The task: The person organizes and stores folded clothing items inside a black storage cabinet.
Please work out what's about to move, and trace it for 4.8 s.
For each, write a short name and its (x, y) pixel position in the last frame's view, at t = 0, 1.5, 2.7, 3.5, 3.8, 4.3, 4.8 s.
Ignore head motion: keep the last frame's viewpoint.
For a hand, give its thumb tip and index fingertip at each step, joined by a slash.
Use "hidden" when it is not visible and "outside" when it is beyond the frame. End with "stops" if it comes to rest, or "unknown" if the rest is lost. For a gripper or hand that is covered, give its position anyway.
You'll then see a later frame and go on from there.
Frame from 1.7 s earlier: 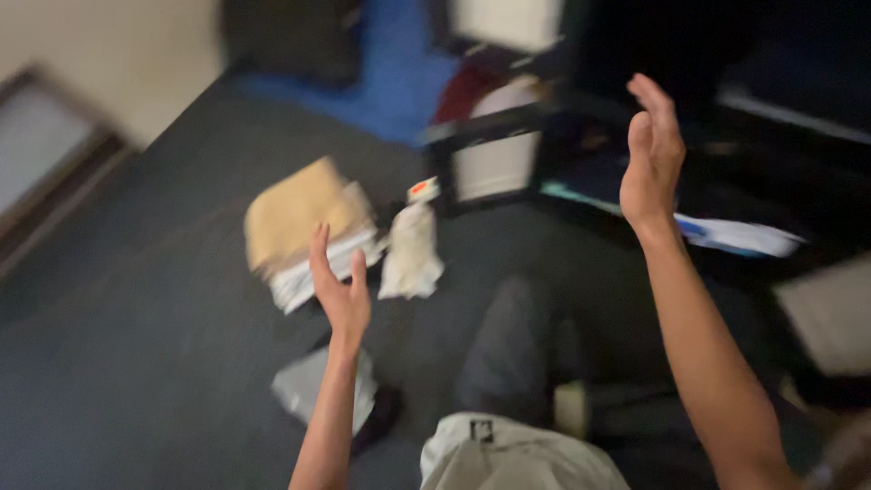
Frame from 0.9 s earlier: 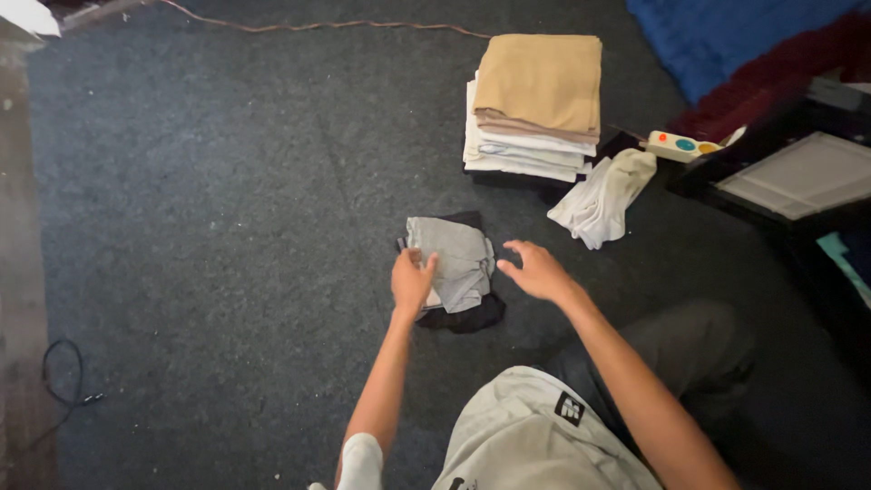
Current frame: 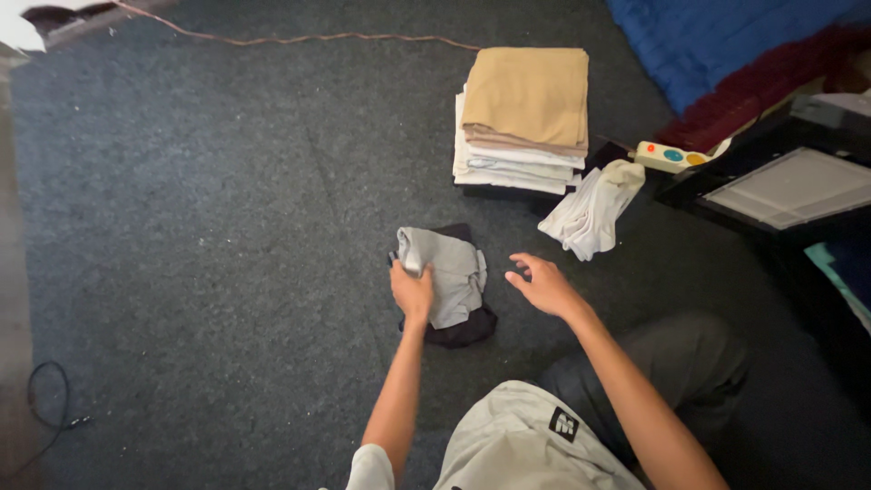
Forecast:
grey folded garment: (444, 272) (588, 265) outside outside outside outside outside
left hand: (429, 266)/(404, 262) (578, 260)/(575, 224) outside outside outside outside outside
right hand: (508, 276)/(513, 258) (594, 270)/(604, 232) outside outside outside outside outside

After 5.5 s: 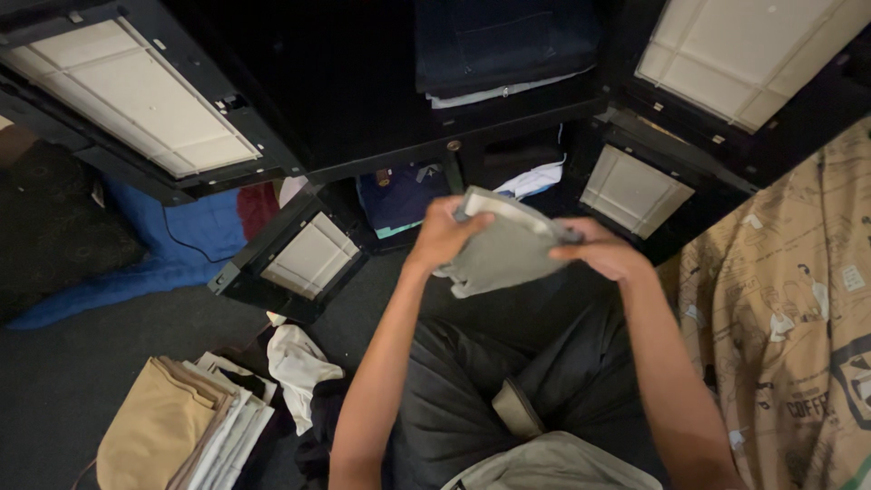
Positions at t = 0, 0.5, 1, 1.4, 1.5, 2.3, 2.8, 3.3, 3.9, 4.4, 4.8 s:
grey folded garment: (506, 245) (515, 264) (514, 269) (529, 259) (528, 256) (530, 253) (529, 270) (531, 216) (502, 44) (513, 5) outside
left hand: (491, 220)/(489, 208) (496, 240)/(491, 229) (509, 220)/(497, 225) (497, 256)/(493, 261) (499, 249)/(495, 253) (538, 264)/(513, 220) (525, 240)/(519, 253) (519, 217)/(512, 193) (478, 14)/outside outside outside
right hand: (550, 257)/(538, 235) (524, 251)/(523, 244) (518, 240)/(522, 246) (546, 220)/(546, 223) (542, 223)/(538, 222) (517, 238)/(513, 234) (529, 239)/(519, 211) (552, 201)/(545, 165) (538, 38)/outside (549, 8)/outside (554, 11)/outside

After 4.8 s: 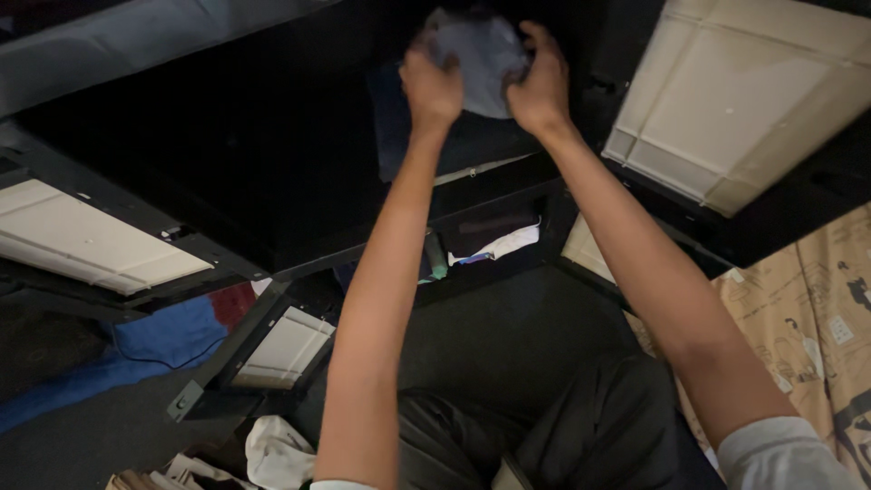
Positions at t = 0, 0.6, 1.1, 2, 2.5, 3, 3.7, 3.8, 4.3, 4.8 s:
grey folded garment: (478, 63) (469, 55) (464, 53) (468, 103) stops
left hand: (451, 57)/(434, 37) (459, 91)/(446, 54) (466, 105)/(448, 62) (465, 133)/(434, 87) (463, 192)/(421, 135) (448, 239)/(406, 192) outside outside outside outside
right hand: (513, 74)/(526, 23) (462, 86)/(476, 50) (468, 74)/(480, 32) (465, 160)/(492, 92) (461, 163)/(492, 96) (462, 173)/(487, 106) (194, 477)/(178, 402) outside outside outside

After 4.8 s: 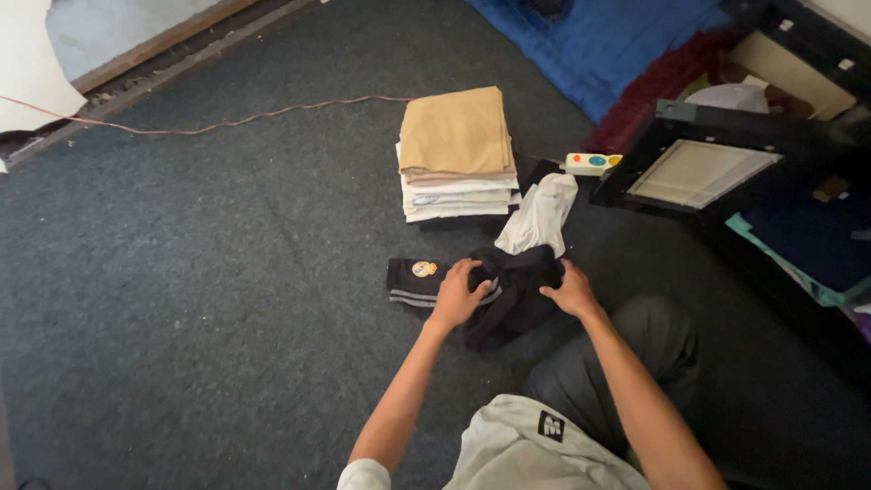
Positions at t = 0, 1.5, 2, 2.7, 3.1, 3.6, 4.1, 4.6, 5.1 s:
black shorts with grey stripes: (512, 294) outside outside outside outside outside outside outside outside
left hand: (488, 284)/(477, 262) outside outside outside outside outside outside outside outside
right hand: (541, 288)/(562, 258) outside outside outside outside outside outside outside outside

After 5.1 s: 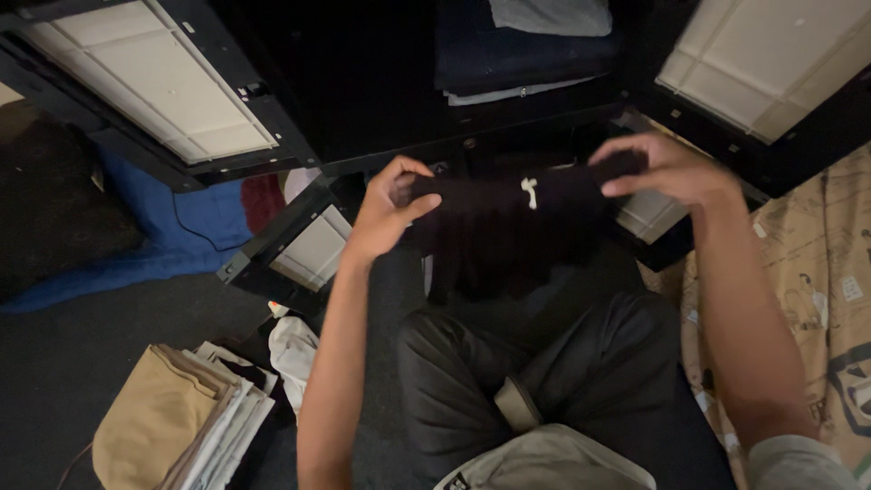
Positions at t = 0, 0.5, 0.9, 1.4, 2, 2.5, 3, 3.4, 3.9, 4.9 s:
black shorts with grey stripes: (514, 229) (510, 221) (513, 228) (517, 221) (467, 214) (478, 218) (489, 259) (484, 264) (489, 260) (490, 258)
left hand: (438, 199)/(429, 177) (493, 166)/(477, 161) (501, 176)/(512, 143) (521, 180)/(504, 138) (432, 145)/(407, 113) (363, 230)/(350, 205) (383, 260)/(370, 247) (406, 260)/(377, 251) (422, 287)/(405, 299) (419, 276)/(397, 274)
right hand: (604, 196)/(591, 168) (523, 157)/(530, 136) (510, 177)/(516, 130) (522, 198)/(521, 144) (538, 262)/(544, 240) (594, 183)/(599, 181) (582, 209)/(586, 198) (559, 209)/(563, 205) (559, 272)/(579, 258) (579, 264)/(590, 266)

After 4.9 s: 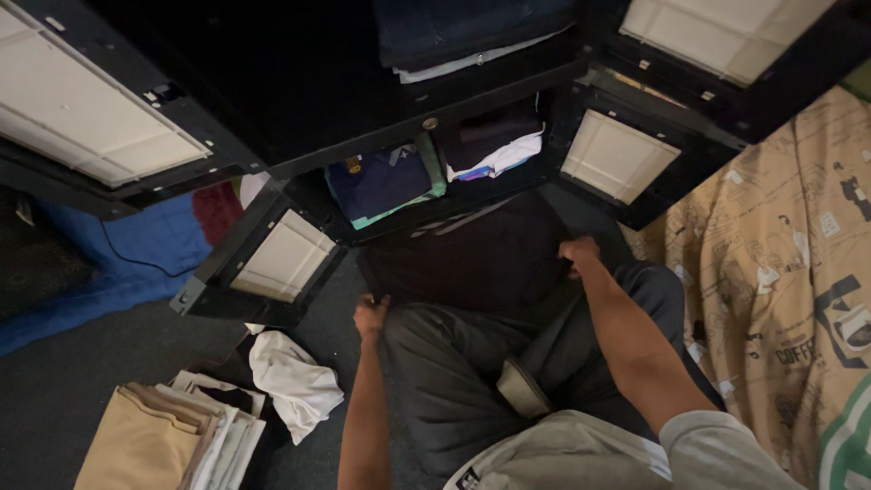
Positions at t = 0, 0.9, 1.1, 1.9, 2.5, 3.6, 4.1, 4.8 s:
black shorts with grey stripes: (465, 259) (463, 251) (453, 252) (452, 247) (453, 248) (501, 234) (494, 233) (486, 256)
left hand: (393, 287)/(371, 287) (367, 270)/(349, 269) (378, 277)/(357, 268) (395, 286)/(371, 286) (384, 272)/(379, 292) (480, 256)/(469, 237) (474, 263)/(466, 248) (477, 260)/(470, 191)
right hand: (557, 254)/(568, 254) (562, 191)/(567, 191) (512, 244)/(530, 256) (497, 241)/(499, 245) (496, 247)/(490, 225) (529, 221)/(541, 210) (511, 233)/(541, 222) (486, 257)/(481, 229)

